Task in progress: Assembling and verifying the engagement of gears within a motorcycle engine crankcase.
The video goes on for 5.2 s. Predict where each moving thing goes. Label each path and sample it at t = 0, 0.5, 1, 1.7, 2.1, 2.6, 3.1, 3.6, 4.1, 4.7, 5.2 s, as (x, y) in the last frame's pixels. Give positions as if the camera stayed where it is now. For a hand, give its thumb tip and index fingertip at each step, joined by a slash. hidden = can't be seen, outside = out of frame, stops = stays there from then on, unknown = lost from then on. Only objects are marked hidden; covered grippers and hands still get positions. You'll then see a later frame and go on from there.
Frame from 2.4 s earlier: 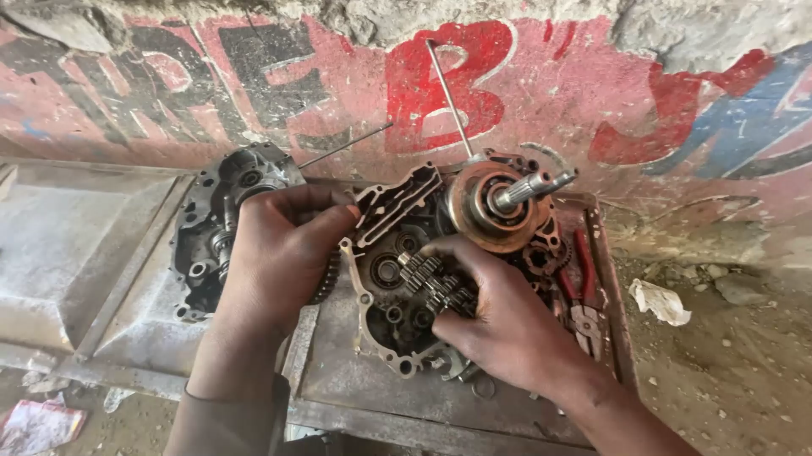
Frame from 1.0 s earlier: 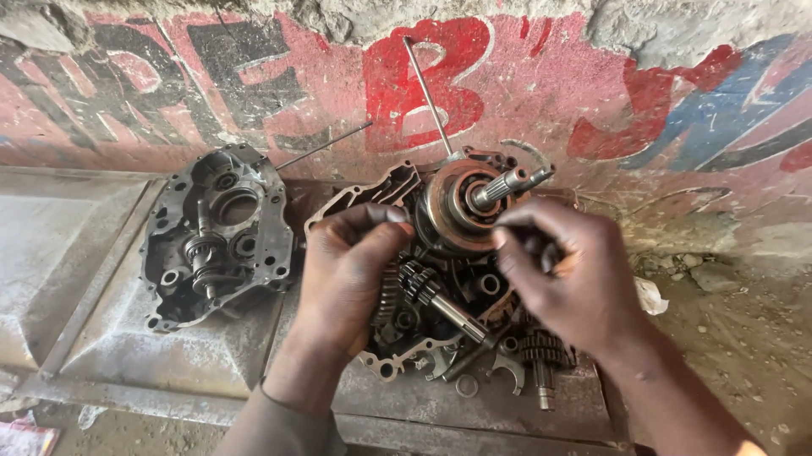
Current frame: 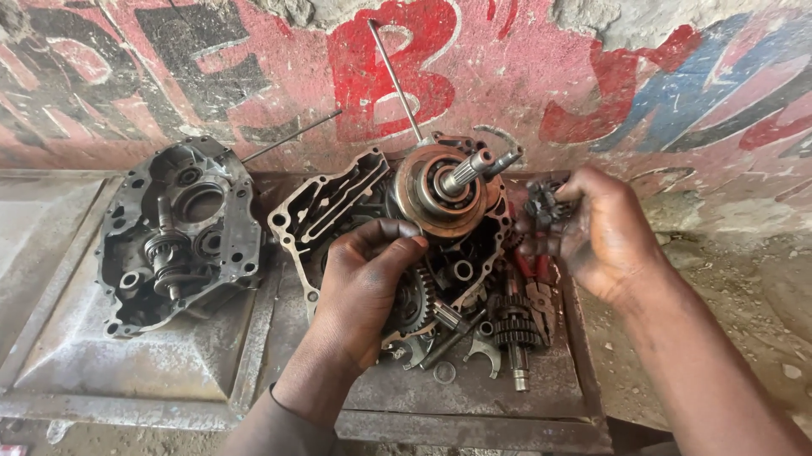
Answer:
thick transmission shaft with stacked gears: (515, 329) (515, 329) (515, 329) (488, 336) (528, 323) (492, 295) (481, 277) (440, 259) (426, 270) (352, 220) (343, 223)
large dark gear: (411, 300) (399, 293) (401, 291) (403, 303) (400, 313) (430, 334) (408, 360) (399, 360) (380, 340) (357, 316) (346, 315)
small thick gear: (546, 205) hidden hidden hidden (560, 264) (545, 259) (537, 251) hidden hidden (477, 300) (426, 297)
left hand: (425, 246)/(427, 242) (411, 237)/(416, 235) (406, 235)/(410, 234) (417, 241)/(424, 243) (414, 229)/(405, 263) (465, 261)/(465, 265) (480, 267)/(460, 310) (470, 313)/(470, 260) (473, 309)/(473, 255) (373, 226)/(394, 231) (337, 195)/(396, 216)
right hand: (550, 186)/(547, 187) (516, 274)/(519, 266) (493, 296)/(514, 275) (498, 283)/(494, 270) (515, 237)/(506, 227) (515, 220)/(496, 205) (515, 204)/(513, 186) (453, 299)/(451, 243) (458, 272)/(457, 231) (462, 233)/(430, 233) (439, 316)/(417, 266)

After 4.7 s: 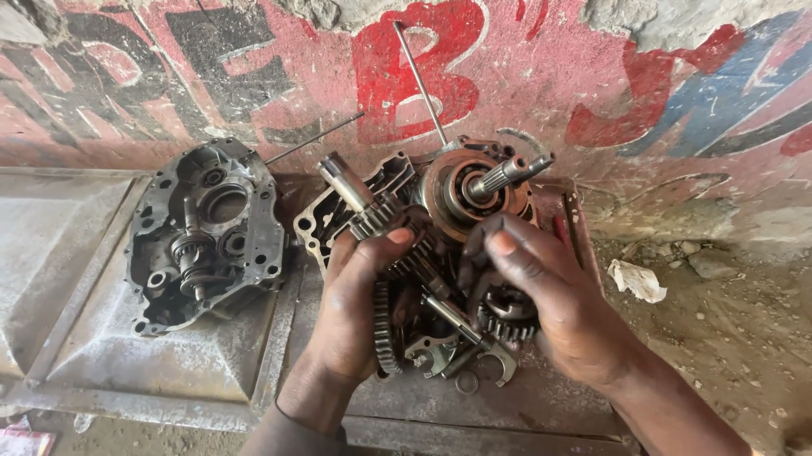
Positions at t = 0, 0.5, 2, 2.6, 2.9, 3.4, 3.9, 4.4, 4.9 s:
thick transmission shaft with stacked gears: (388, 231) (380, 234) (400, 233) (409, 241) (408, 240) (418, 236) (414, 236) (421, 263) (420, 264)
large dark gear: (386, 327) (374, 324) (393, 328) (404, 337) (398, 338) (404, 344) (417, 346) (397, 359) (392, 359)
small thick gear: (510, 313) (458, 309) (448, 269) (444, 271) (437, 263) (450, 262) (445, 256) (441, 303) (434, 303)
left hand: (404, 235)/(423, 239) (366, 201)/(426, 224) (376, 198)/(465, 215) (398, 208)/(448, 224) (385, 203)/(462, 220) (434, 232)/(472, 222) (450, 245)/(460, 235) (440, 254)/(469, 261) (435, 252)/(466, 291)
right hand: (496, 243)/(460, 242) (474, 331)/(447, 276) (458, 275)/(463, 239) (452, 272)/(460, 248) (424, 300)/(456, 245) (431, 289)/(470, 230) (438, 290)/(471, 248) (479, 249)/(457, 227) (477, 243)/(478, 250)

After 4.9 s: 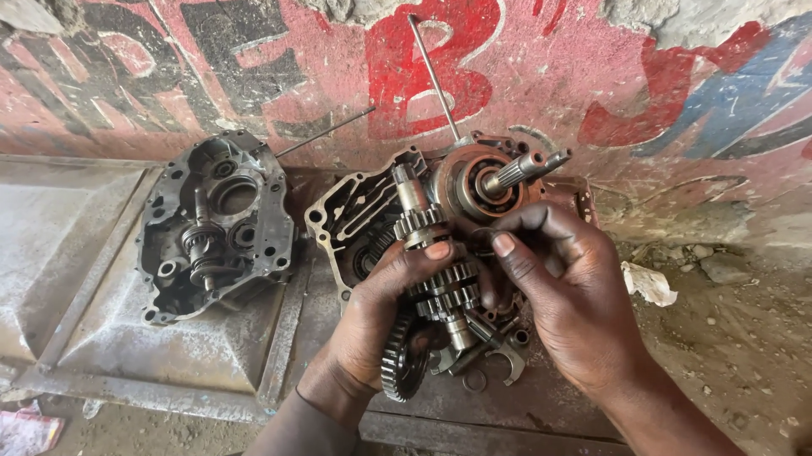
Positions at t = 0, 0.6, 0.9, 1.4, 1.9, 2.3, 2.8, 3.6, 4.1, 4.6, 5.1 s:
thick transmission shaft with stacked gears: (434, 260) (484, 301) (477, 292) (474, 293) (451, 276) (392, 244) (358, 232) (414, 249) (458, 295) stops
large dark gear: (403, 355) (425, 413) (431, 384) (432, 382) (423, 363) (396, 333) (391, 318) (529, 228) (518, 229) (519, 244) (519, 252)
small thick gear: (448, 299) (471, 326) (481, 338) (478, 334) (464, 316) (413, 266) (391, 247) (420, 284) hidden hidden hidden
small thin metal washer: (483, 237) (523, 220) hidden hidden hidden hidden hidden hidden hidden hidden hidden
left hand: (450, 248)/(480, 287) (533, 322)/(515, 311) (456, 244)/(445, 229) (457, 268)/(509, 243) (412, 247)/(469, 234) (340, 228)/(405, 202) (318, 229)/(377, 223) (379, 209)/(440, 231) (440, 249)/(454, 254) (451, 240)/(423, 296) (450, 233)/(417, 295)
right hand: (492, 239)/(493, 247) (537, 220)/(542, 217) (563, 232)/(544, 210) (509, 239)/(495, 252) (502, 243)/(494, 260) (448, 320)/(463, 348) (394, 367)/(381, 327) (551, 233)/(544, 246) (539, 228)/(522, 226) (533, 238)/(507, 243) (528, 245)/(511, 261)

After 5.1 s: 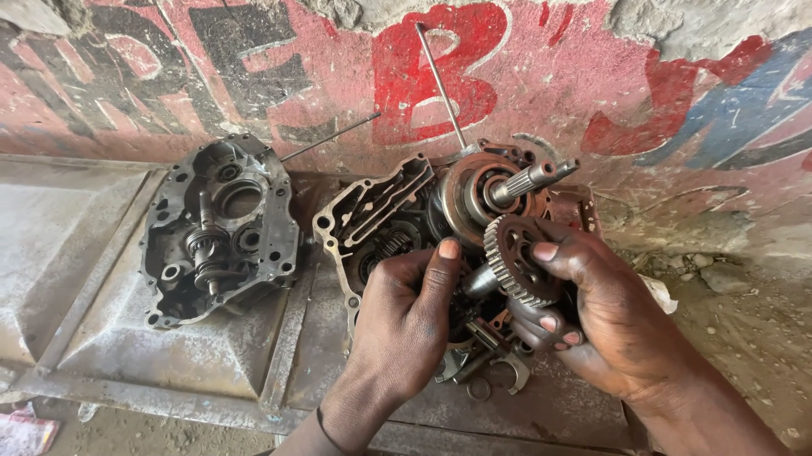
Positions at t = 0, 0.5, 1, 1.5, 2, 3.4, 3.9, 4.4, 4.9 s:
thick transmission shaft with stacked gears: (459, 301) (430, 304) (430, 310) (409, 296) (407, 303) (452, 296) (446, 289) (456, 293) (459, 296)
large dark gear: (523, 260) (524, 252) (479, 264) (445, 243) (438, 242) (417, 242) (409, 238) (420, 241) (423, 241)
small thick gear: hidden (425, 342) (438, 352) (428, 336) (423, 346) hidden hidden hidden hidden
slotted steel gear: hidden hidden hidden hidden hidden (524, 243) (537, 216) (523, 241) (516, 255)
left hand: (453, 240)/(420, 301) (419, 239)/(470, 246) (430, 248)/(464, 270) (397, 236)/(445, 252) (388, 237)/(446, 249) (443, 251)/(442, 249) (431, 244)/(436, 244) (441, 251)/(440, 251) (442, 253)/(441, 247)
right hand: (531, 253)/(514, 269) (536, 247)/(512, 232) (484, 256)/(472, 230) (578, 279)/(555, 239) (578, 286)/(552, 249) (524, 295)/(525, 250) (578, 235)/(579, 262) (558, 242)/(506, 228) (530, 247)/(513, 263)

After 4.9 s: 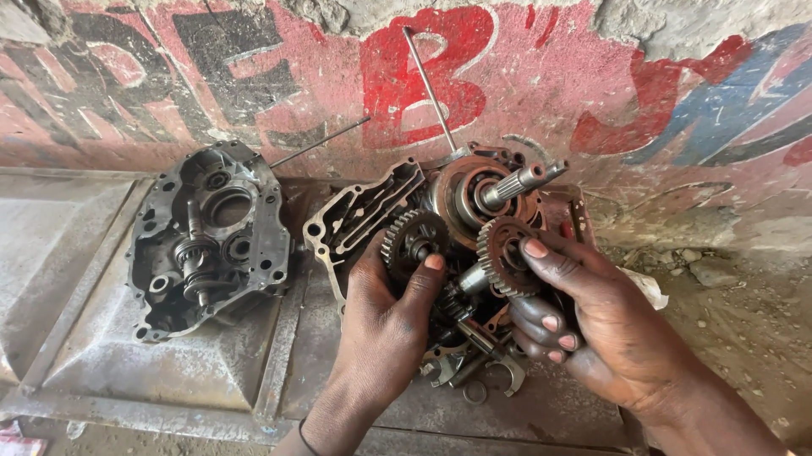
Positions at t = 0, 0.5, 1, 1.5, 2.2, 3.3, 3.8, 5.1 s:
thick transmission shaft with stacked gears: (454, 300) (459, 305) (462, 303) (464, 294) (471, 304) (471, 301) (466, 286) (438, 297)
slotted steel gear: (510, 257) (506, 269) (507, 267) (478, 279) (483, 283) (481, 291) (475, 272) (448, 282)
left hand: (436, 257)/(435, 251) (444, 257)/(445, 252) (444, 255)/(445, 249) (437, 252)/(441, 253) (446, 276)/(444, 260) (445, 302)/(452, 245) (447, 286)/(439, 230) (413, 251)/(431, 238)
right hand: (524, 249)/(507, 265) (528, 256)/(483, 236) (527, 256)/(477, 229) (522, 247)/(488, 239) (503, 274)/(489, 273) (509, 298)/(494, 278) (520, 264)/(493, 251) (521, 251)/(522, 226)

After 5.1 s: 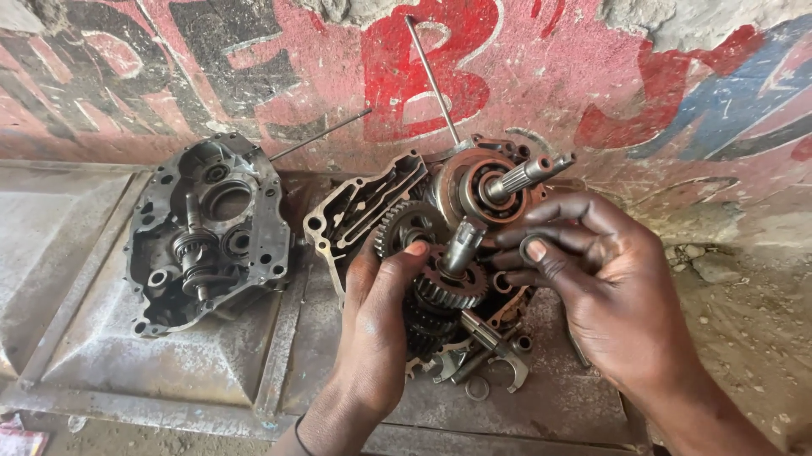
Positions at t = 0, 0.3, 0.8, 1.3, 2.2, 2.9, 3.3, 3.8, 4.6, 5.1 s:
thick transmission shaft with stacked gears: (440, 294) (466, 305) (463, 305) (465, 303) (460, 304) (468, 302) (471, 303) (472, 310) (469, 309) (467, 314)
large dark gear: (412, 234) (431, 246) (432, 249) (434, 248) (429, 247) (433, 247) stops
slotted steel gear: (450, 279) (472, 300) (468, 298) (470, 298) (466, 294) (472, 298) (474, 303) (478, 310) (474, 311) (472, 314)
small thin metal washer: (535, 250) (510, 234) (494, 234) (501, 233) hidden (499, 242) (503, 247) hidden hidden hidden
left hand: (415, 247)/(433, 234) (445, 260)/(451, 260) (442, 258)/(455, 254) (444, 259)/(456, 256) (439, 257)/(450, 253) (444, 261)/(450, 261) (448, 266)/(452, 261) (454, 272)/(452, 267) (454, 264)/(456, 258) (461, 276)/(458, 259)
right hand: (525, 247)/(527, 221) (526, 241)/(529, 228) (515, 253)/(490, 224) (527, 249)/(505, 222) (517, 250)/(508, 240) (518, 258)/(524, 222) (514, 265)/(493, 234) (516, 273)/(493, 246) (494, 296)/(477, 264) (481, 308)/(462, 258)

